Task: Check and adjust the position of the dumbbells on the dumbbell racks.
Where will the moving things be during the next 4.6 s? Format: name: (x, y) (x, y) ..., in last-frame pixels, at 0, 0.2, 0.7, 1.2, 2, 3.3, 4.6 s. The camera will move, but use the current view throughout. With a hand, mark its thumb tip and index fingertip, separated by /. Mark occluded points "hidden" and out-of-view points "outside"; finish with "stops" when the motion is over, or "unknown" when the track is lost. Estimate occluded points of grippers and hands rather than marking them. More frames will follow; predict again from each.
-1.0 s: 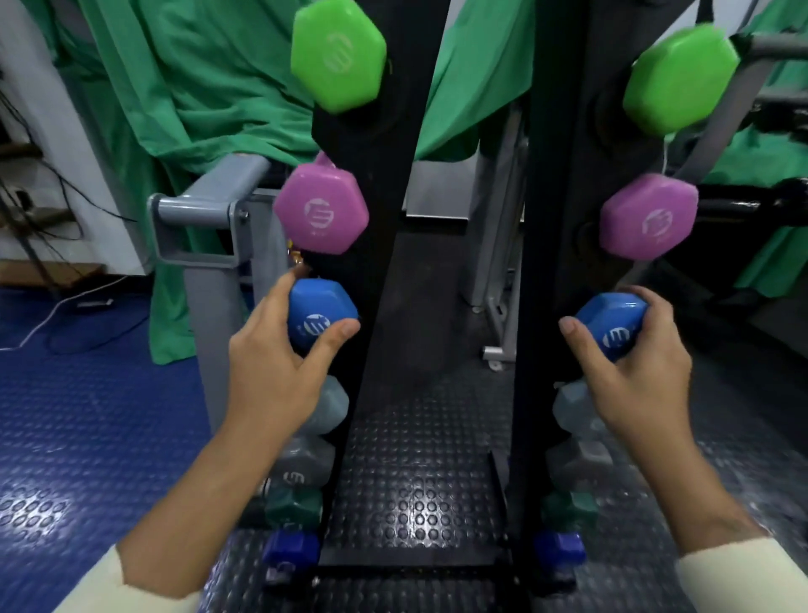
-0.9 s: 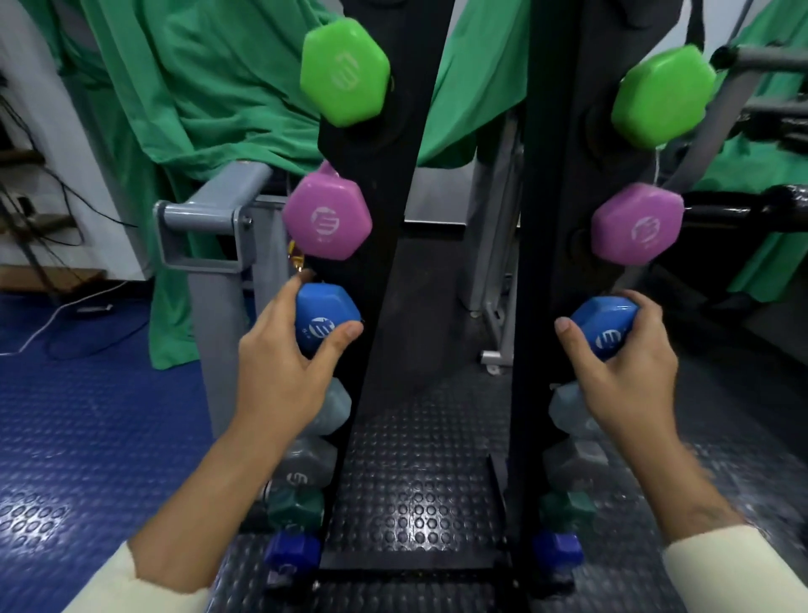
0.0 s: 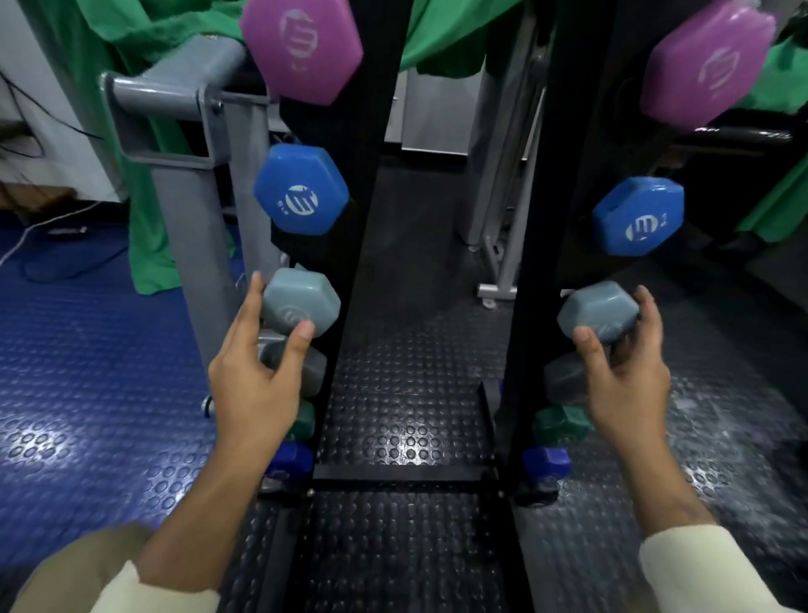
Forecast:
left hand: (302, 324)/(250, 276) (295, 372)/(253, 327) (316, 403)/(253, 353) (309, 436)/(255, 394) (299, 507)/(273, 492) (244, 347)/(268, 365) unknown
right hand: (581, 328)/(636, 292) (560, 384)/(608, 356) (546, 399)/(597, 374) (534, 434)/(577, 415) (512, 494)/(532, 496) (602, 390)/(585, 391) outside

